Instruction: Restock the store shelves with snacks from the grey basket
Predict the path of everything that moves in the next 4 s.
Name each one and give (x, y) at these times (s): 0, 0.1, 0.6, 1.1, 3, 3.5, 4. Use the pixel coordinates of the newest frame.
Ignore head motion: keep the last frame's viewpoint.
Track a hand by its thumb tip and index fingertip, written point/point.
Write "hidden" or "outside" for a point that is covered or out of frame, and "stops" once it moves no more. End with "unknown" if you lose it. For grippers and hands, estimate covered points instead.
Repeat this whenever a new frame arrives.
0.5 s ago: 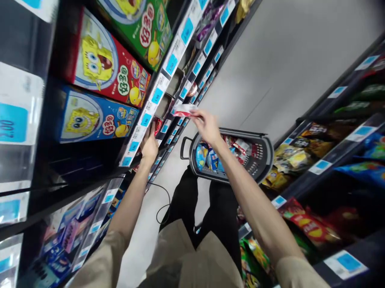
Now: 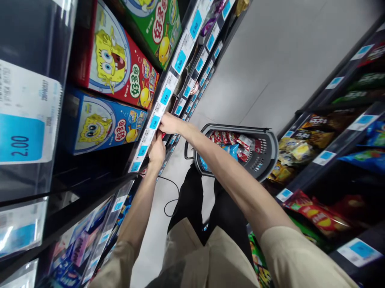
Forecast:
red and white candy pouch: (162, 134) (162, 134) (160, 133) (162, 126) hidden hidden hidden
left hand: (159, 139)/(159, 130) (159, 140)/(160, 130) (161, 140)/(160, 129) (175, 143)/(165, 127) outside unknown

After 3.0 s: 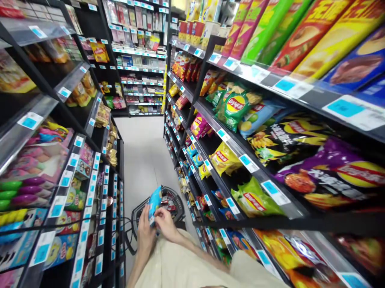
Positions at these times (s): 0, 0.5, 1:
light blue Lay's chip bag: (155, 203) (142, 213) (149, 209)
left hand: (153, 219)/(149, 204) (149, 218)/(146, 214) (159, 224)/(157, 209)
right hand: (154, 218)/(155, 215) (152, 232)/(153, 235) (159, 213)/(162, 203)

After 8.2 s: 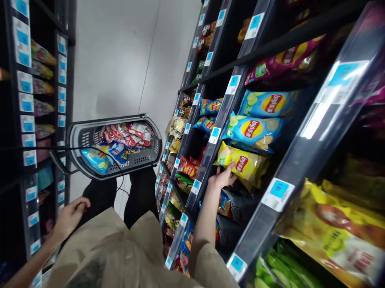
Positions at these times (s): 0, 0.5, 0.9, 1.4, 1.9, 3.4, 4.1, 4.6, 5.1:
light blue Lay's chip bag: (97, 159) (97, 159) (97, 159) (92, 148) (132, 133) (207, 119) (279, 92) (271, 94) (257, 97)
right hand: (234, 164)/(233, 168) (213, 173)/(222, 179) (174, 175)/(181, 175) (127, 167)/(135, 160) (129, 133)/(133, 128) (189, 148)/(198, 142) (149, 189)/(148, 184) (152, 188)/(152, 183) (144, 193)/(146, 185)

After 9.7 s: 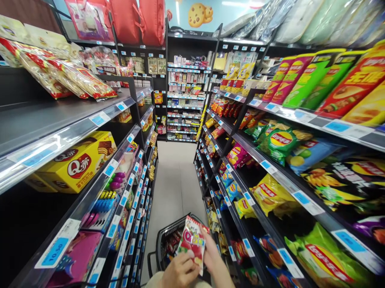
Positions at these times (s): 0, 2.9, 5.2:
red and white QQ candy pouch: (193, 242) (166, 259) (118, 286)
left hand: (197, 270)/(203, 271) (136, 280)/(128, 273) unknown
right hand: (198, 224)/(192, 229) (163, 271)/(164, 255) (131, 265)/(124, 266)

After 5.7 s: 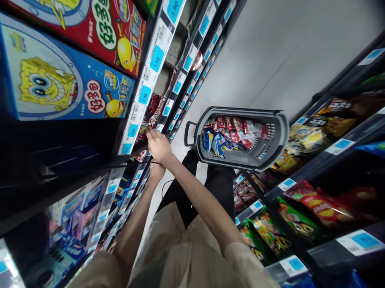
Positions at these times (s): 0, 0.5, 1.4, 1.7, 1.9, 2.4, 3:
red and white QQ candy pouch: hidden (235, 137) (235, 130) (251, 146) (287, 178) hidden hidden

